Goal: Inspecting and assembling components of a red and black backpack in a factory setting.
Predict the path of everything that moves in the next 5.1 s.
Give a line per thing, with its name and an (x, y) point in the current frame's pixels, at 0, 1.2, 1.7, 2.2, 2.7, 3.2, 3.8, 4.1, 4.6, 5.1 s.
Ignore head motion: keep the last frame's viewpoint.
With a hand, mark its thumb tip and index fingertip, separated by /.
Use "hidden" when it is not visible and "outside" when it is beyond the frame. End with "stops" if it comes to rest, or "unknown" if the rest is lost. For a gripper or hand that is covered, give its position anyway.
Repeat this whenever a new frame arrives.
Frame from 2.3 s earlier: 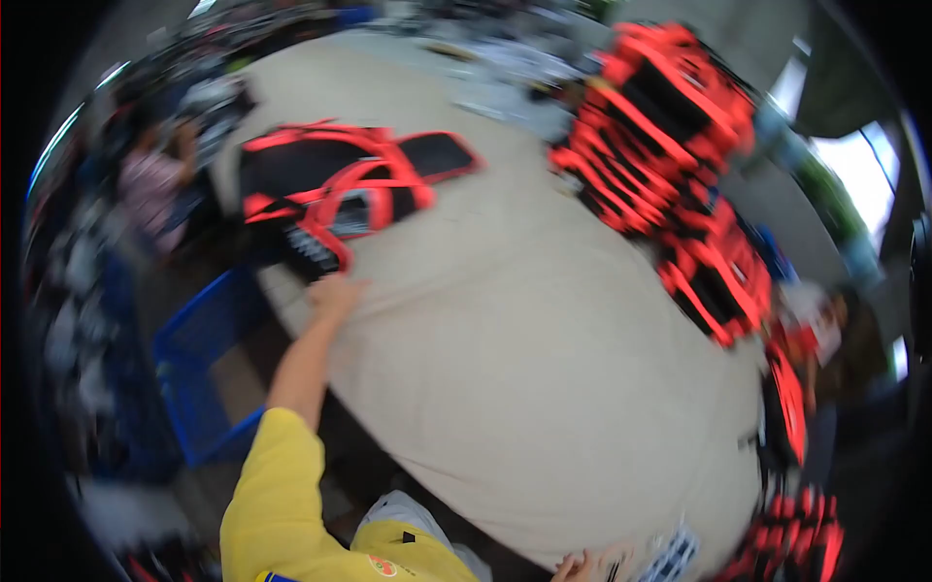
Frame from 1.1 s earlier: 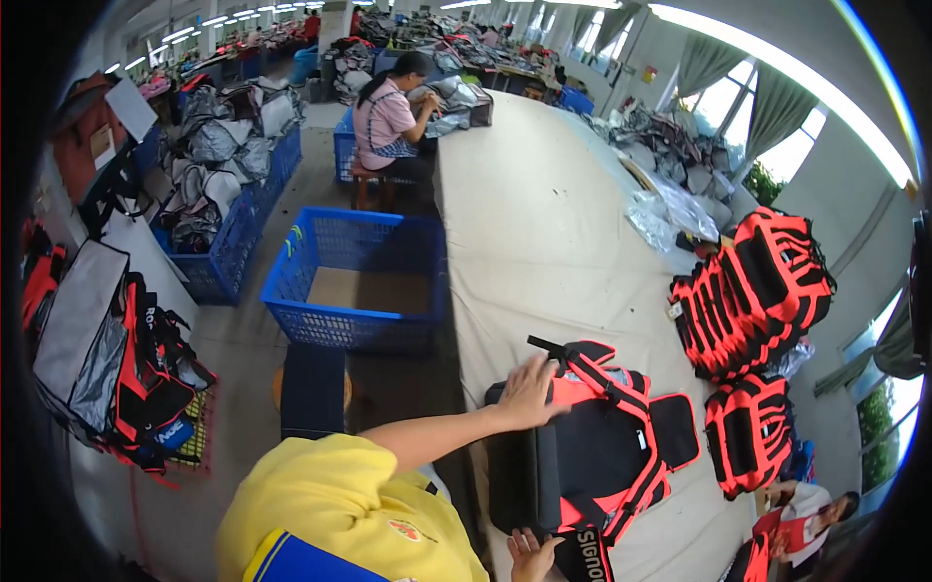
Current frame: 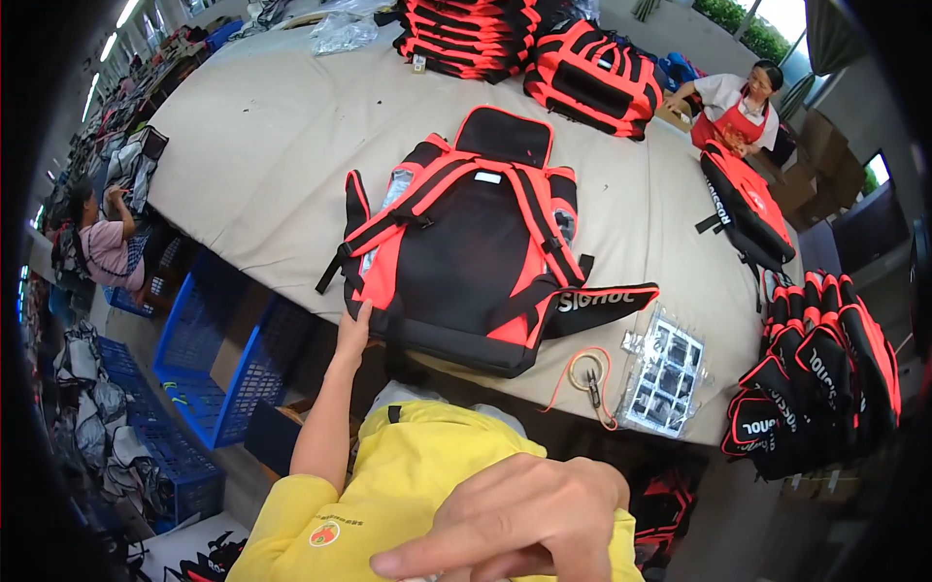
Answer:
red and black backpack: (466, 255) (454, 230) (465, 240) (457, 252) (448, 232) (448, 232) (427, 226) (411, 226) (427, 218) (444, 234)
left hand: (368, 300)/(366, 297) (370, 204)/(365, 180) (428, 207)/(416, 179) (419, 207)/(406, 177) (425, 327)/(429, 313) (368, 250)/(379, 241) (327, 275)/(326, 271) (310, 276)/(309, 263) (389, 195)/(387, 196) (417, 193)/(406, 200)
right hand: outside (450, 249)/(469, 231) (446, 240)/(466, 228) (442, 234)/(460, 223) (467, 294)/(480, 284) (382, 233)/(382, 228) (400, 253)/(415, 246) (401, 247)/(405, 244) (383, 244)/(384, 237) (437, 178)/(441, 175)

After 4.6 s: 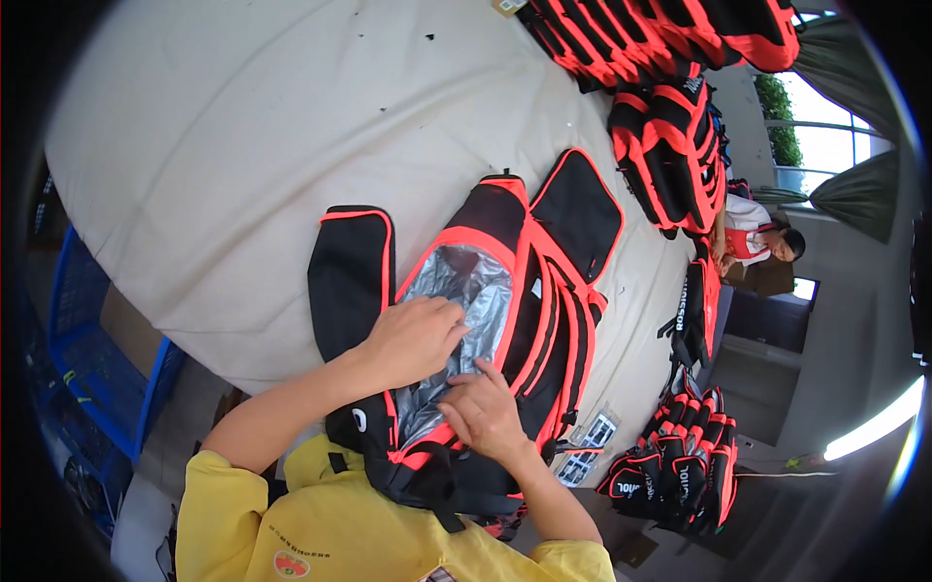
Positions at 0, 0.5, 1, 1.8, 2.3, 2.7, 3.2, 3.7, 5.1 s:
red and black backpack: (488, 349) (480, 340) (480, 361) (465, 350) (474, 343) stops
thread snips with red cord: hidden hidden hidden (554, 472) (549, 408) (535, 289) (524, 293) (534, 280) (526, 275)
left hand: (468, 338)/(455, 324) (475, 289)/(452, 286) (495, 288)/(477, 275) (463, 290)/(458, 286) (479, 283)/(479, 288) (487, 289)/(491, 276) (484, 284)/(480, 279) (476, 290)/(468, 290) (485, 282)/(487, 285)
right hand: (442, 404)/(449, 401) (515, 291)/(518, 281) (589, 367)/(581, 366) (544, 471)/(545, 475) (557, 357)/(565, 340) (516, 299)/(524, 290) (506, 304)/(515, 297) (511, 281)/(524, 277) (512, 287)/(524, 285)

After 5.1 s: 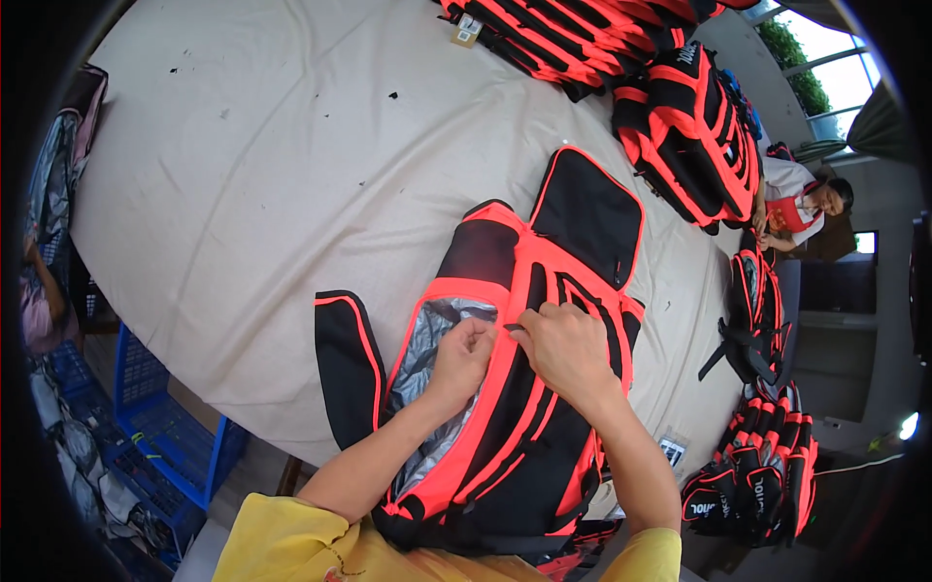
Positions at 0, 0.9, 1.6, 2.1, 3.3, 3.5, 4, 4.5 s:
red and black backpack: (507, 390) (495, 377) (487, 392) (471, 380) stops
thread snips with red cord: (514, 327) (448, 371) (453, 373) (402, 359) hidden hidden hidden hidden
left hand: (494, 332)/(498, 335) (432, 454)/(404, 446) (399, 470)/(390, 437) (337, 395)/(309, 371) (330, 382)/(307, 357) stops
right hand: (517, 336)/(532, 330) (457, 375)/(449, 357) (458, 378)/(447, 355) (400, 362)/(379, 335) (542, 334)/(543, 314) (538, 338)/(539, 317) stops

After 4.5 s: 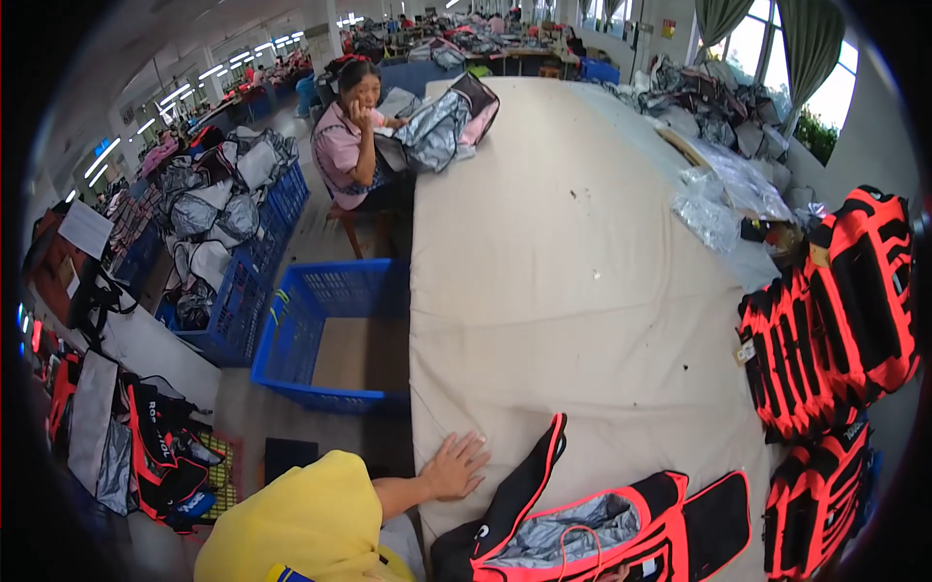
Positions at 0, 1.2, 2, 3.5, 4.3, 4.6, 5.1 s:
red and black backpack: (585, 550) (585, 550) (585, 550) outside (582, 577) (580, 575) (571, 571)
left hand: (481, 479)/(488, 454) (486, 480)/(492, 453) (490, 486)/(496, 457) (477, 580)/(496, 573) (494, 539)/(504, 520) (496, 524)/(494, 511) (509, 513)/(511, 511)
right hand: (620, 573)/(629, 564) (623, 571)/(631, 563) (625, 570)/(631, 566) outside unknown

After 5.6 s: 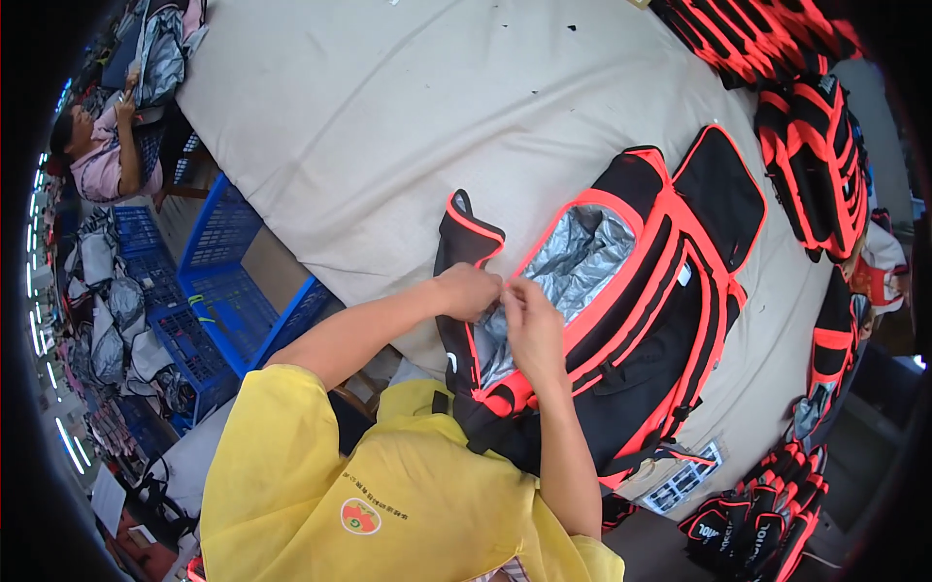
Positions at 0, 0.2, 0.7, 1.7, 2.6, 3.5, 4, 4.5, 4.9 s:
left hand: (481, 307)/(488, 301) (494, 289)/(497, 290) (389, 245)/(383, 266) (498, 258)/(483, 258) (401, 267)/(395, 292) (375, 224)/(388, 228) (380, 226)/(392, 231) (385, 222)/(400, 226) (511, 236)/(514, 238)
right hand: (517, 294)/(518, 285) (511, 307)/(513, 304) (503, 305)/(510, 305) (471, 362)/(492, 344) (606, 379)/(617, 366) (576, 397)/(589, 384) (576, 396)/(589, 384) (579, 393)/(592, 382) (554, 248)/(554, 231)

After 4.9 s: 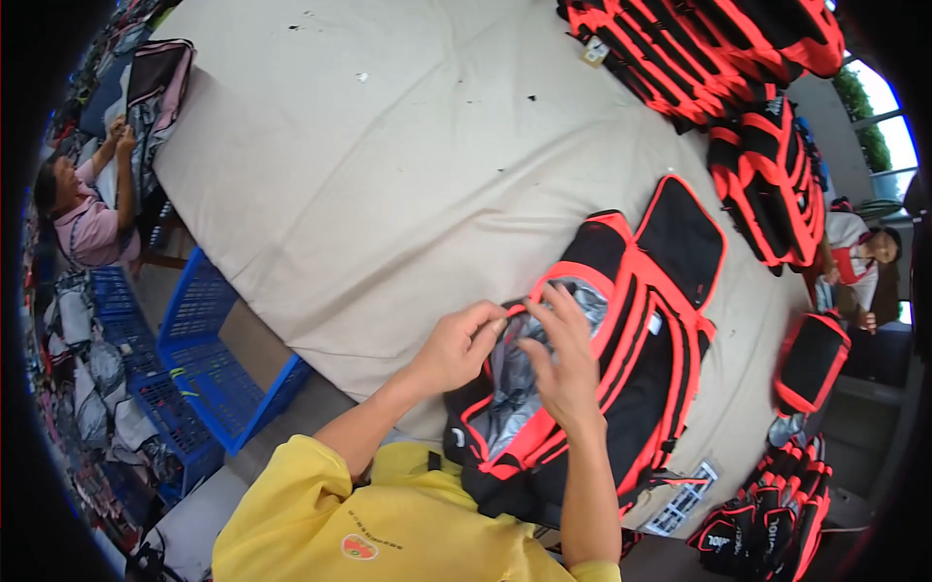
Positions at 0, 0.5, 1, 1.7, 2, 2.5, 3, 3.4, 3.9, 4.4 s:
left hand: (497, 320)/(500, 320) (498, 355)/(504, 354) (498, 352)/(507, 355) (494, 352)/(503, 355) (505, 362)/(508, 355) (466, 323)/(472, 322) (390, 284)/(389, 279) (387, 262)/(383, 254) (461, 258)/(439, 231) (548, 433)/(541, 408)
right hand: (538, 328)/(537, 313) (532, 350)/(521, 362) (538, 350)/(520, 358) (534, 351)/(519, 358) (529, 353)/(515, 358) (560, 522)/(515, 529) unknown

